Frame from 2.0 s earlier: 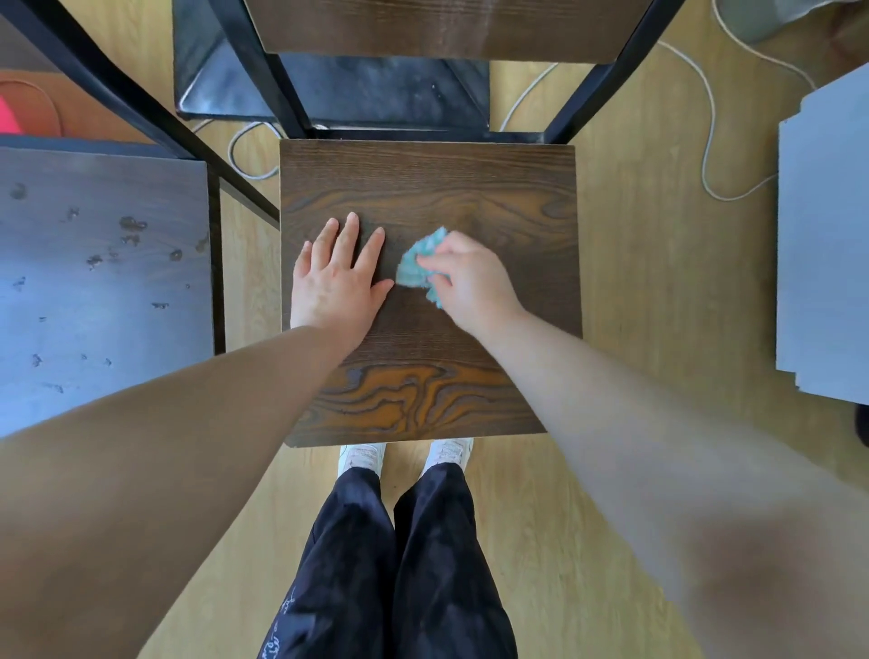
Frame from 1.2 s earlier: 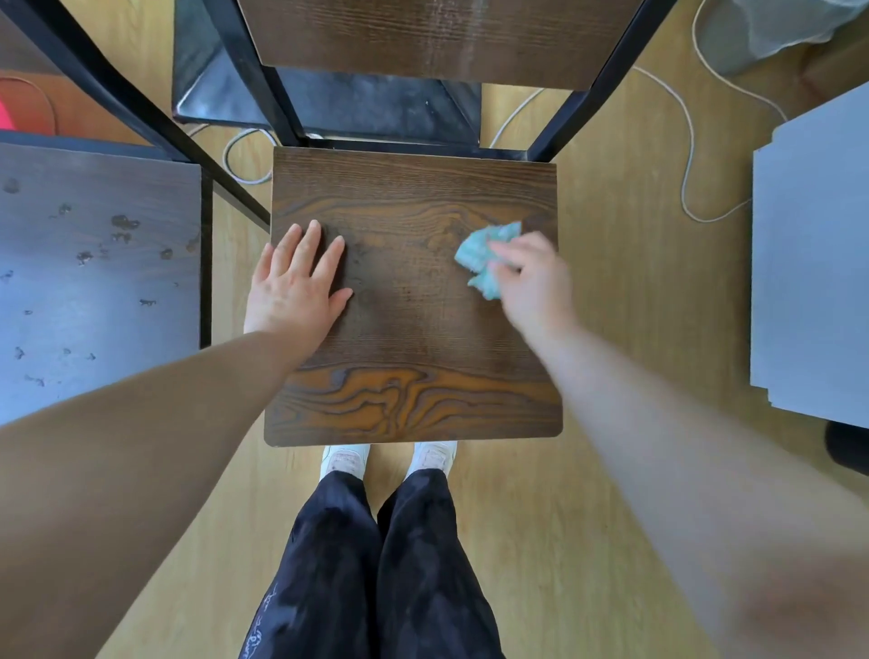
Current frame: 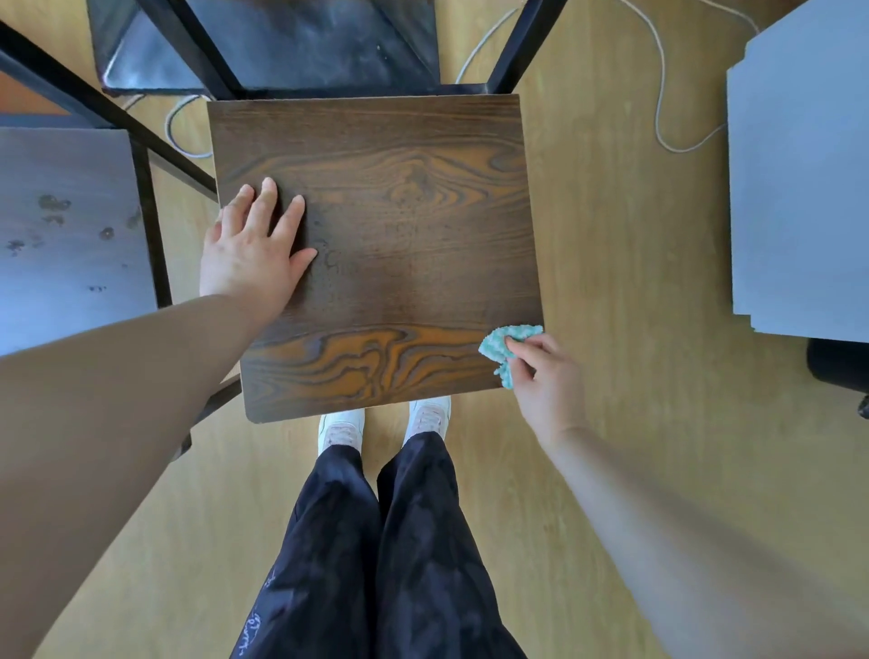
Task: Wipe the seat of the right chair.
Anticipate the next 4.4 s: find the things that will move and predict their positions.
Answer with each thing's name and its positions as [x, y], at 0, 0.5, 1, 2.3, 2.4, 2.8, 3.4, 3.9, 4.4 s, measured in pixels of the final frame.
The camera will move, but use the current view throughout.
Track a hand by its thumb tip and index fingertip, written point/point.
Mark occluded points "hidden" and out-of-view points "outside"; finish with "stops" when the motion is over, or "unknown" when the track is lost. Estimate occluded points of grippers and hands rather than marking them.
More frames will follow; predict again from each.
light teal cleaning cloth: [508, 348] [456, 370] [327, 387] [388, 183] [354, 190] [297, 351] [421, 146] [329, 99] [241, 107]
left hand: [310, 245]/[289, 195] [302, 262]/[284, 210] [267, 276]/[252, 226] [250, 257]/[227, 207] [248, 257]/[225, 210] [246, 260]/[223, 212] [255, 262]/[232, 215] [237, 255]/[208, 206] [239, 255]/[215, 205]
right hand: [520, 361]/[508, 344] [464, 382]/[459, 364] [342, 394]/[332, 376] [395, 193]/[395, 169] [364, 203]/[358, 183] [321, 371]/[300, 350] [428, 150]/[428, 133] [324, 103]/[338, 81] [251, 125]/[252, 98]

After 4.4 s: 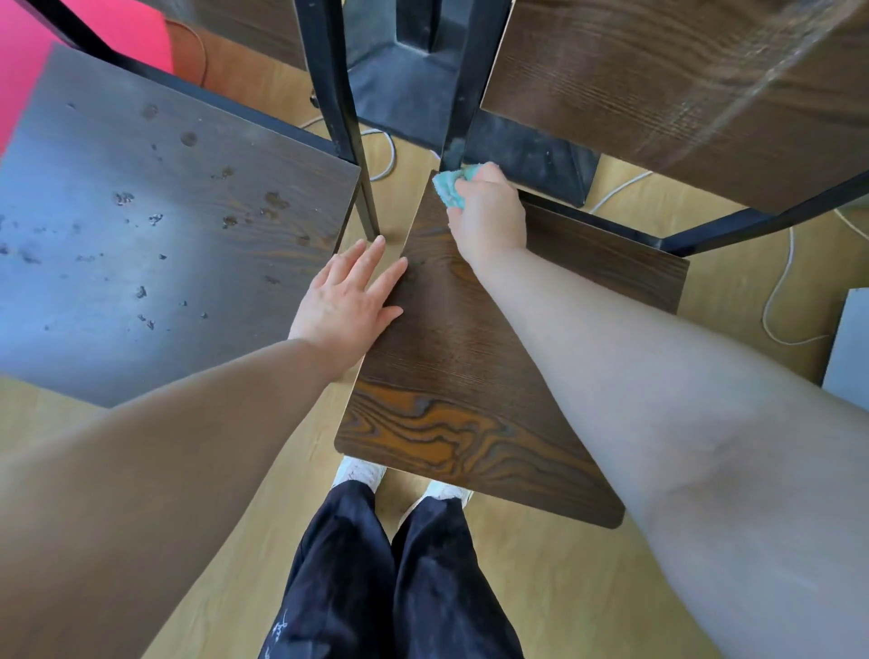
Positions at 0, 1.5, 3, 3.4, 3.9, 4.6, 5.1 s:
light teal cleaning cloth: [455, 185] [406, 442] [592, 326] [581, 331] [580, 315] [566, 339] [562, 337]
left hand: [399, 304]/[399, 253] [397, 357]/[401, 308] [584, 317]/[577, 304] [554, 312]/[553, 315] [518, 305]/[524, 300] [523, 351]/[535, 295] [529, 330]/[524, 310]
right hand: [456, 201]/[466, 181] [419, 468]/[405, 448] [605, 335]/[631, 319] [613, 334]/[611, 321] [638, 319]/[624, 303] [610, 345]/[590, 336] [580, 369]/[573, 328]

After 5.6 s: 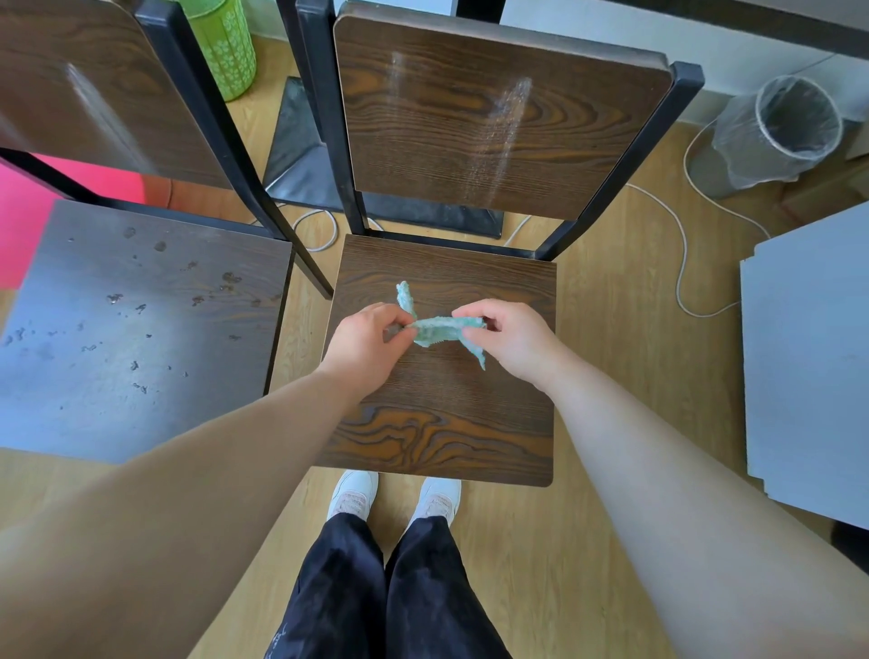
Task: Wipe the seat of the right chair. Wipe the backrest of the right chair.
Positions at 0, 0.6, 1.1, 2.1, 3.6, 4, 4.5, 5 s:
light teal cleaning cloth: [441, 329] [441, 333] [437, 339] [488, 341] [650, 78] [644, 78] [557, 54] [366, 21]
left hand: [412, 326]/[412, 323] [420, 341]/[419, 330] [413, 330]/[419, 303] [448, 328]/[443, 296] [375, 234]/[363, 221] [350, 188]/[330, 179] [353, 195]/[323, 151] [340, 206]/[325, 145]
right hand: [465, 326]/[453, 310] [452, 319]/[451, 302] [453, 312]/[448, 306] [497, 326]/[493, 316] [682, 16]/[692, 31] [666, 34]/[695, 21] [572, 14]/[590, 5] outside

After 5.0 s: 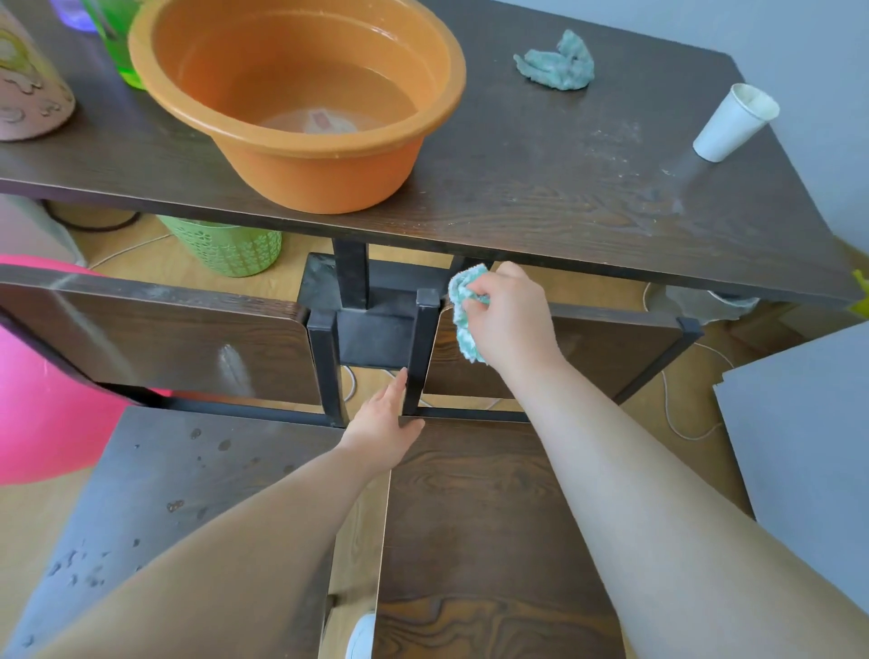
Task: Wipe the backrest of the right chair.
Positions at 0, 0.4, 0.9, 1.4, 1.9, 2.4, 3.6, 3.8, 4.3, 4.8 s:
light teal cleaning cloth: [468, 310] [426, 299] [429, 343] [418, 363] [416, 386] [459, 369] [463, 395] [512, 349] [501, 370] [494, 394]
left hand: [420, 417]/[402, 363] [413, 425]/[401, 369] [415, 452]/[398, 404] [419, 484]/[417, 428] [418, 504]/[415, 432] [424, 500]/[417, 430] [417, 499]/[415, 429] stops
right hand: [469, 291]/[475, 276] [429, 322]/[426, 303] [436, 364]/[433, 342] [421, 384]/[422, 363] [423, 399]/[421, 387] [470, 383]/[464, 367] [466, 416]/[462, 400] [528, 361]/[519, 346] [508, 375]/[506, 376] [499, 416]/[495, 398]

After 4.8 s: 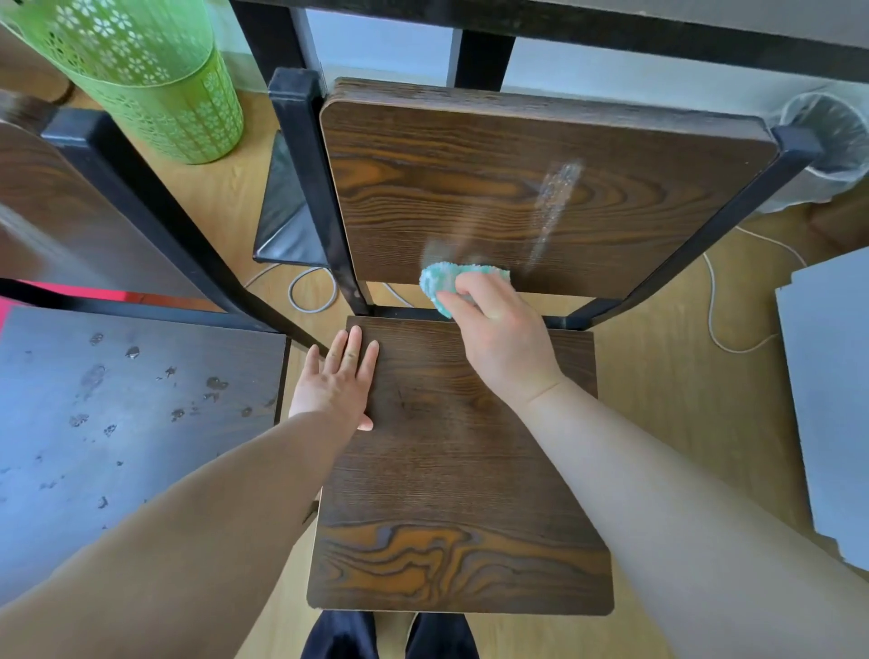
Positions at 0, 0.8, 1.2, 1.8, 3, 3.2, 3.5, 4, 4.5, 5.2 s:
light teal cleaning cloth: [455, 284] [516, 264] [500, 299] [683, 124] [581, 305] [692, 252] [768, 153] [630, 271] [620, 295] [811, 155]
left hand: [370, 418]/[370, 336] [368, 417]/[369, 336] [370, 416]/[371, 335] [371, 416]/[370, 335] [463, 425]/[481, 344] [457, 425]/[480, 349] [455, 425]/[478, 349] [454, 415]/[477, 342] [454, 419]/[476, 345] [452, 423]/[475, 348]
right hand: [462, 315]/[455, 289] [527, 286]/[519, 265] [515, 327]/[500, 308] [698, 146]/[687, 123] [587, 329]/[585, 324] [719, 275]/[693, 260] [784, 174]/[768, 162] [643, 293]/[626, 285] [635, 314]/[617, 308] [821, 176]/[798, 160]

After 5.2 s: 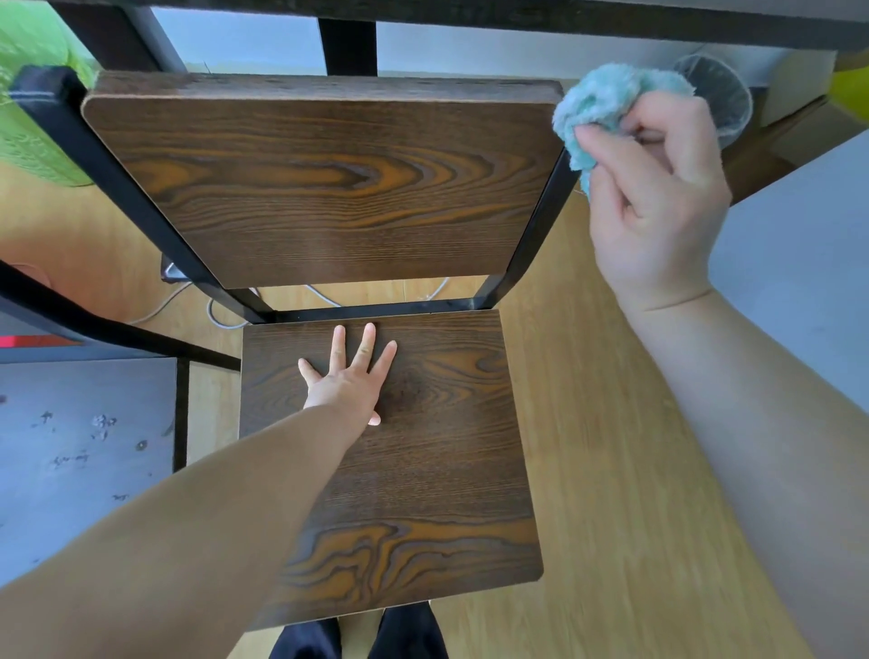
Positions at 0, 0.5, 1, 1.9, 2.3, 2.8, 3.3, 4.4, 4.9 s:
light teal cleaning cloth: [607, 111] [529, 256] [490, 303] [445, 314] [430, 309] [428, 306] [373, 310] [296, 324] [278, 340]
left hand: [371, 420]/[385, 342] [373, 420]/[385, 341] [374, 419]/[386, 341] [366, 417]/[372, 350] [331, 431]/[331, 356] [328, 431]/[329, 354] [328, 431]/[329, 354] [303, 442]/[291, 368] [307, 439]/[290, 367]
right hand: [618, 132]/[601, 118] [540, 267]/[523, 260] [503, 318]/[494, 307] [443, 317]/[446, 299] [438, 305]/[441, 314] [420, 308]/[429, 303] [374, 305]/[375, 315] [280, 313]/[296, 325] [261, 322]/[265, 318]

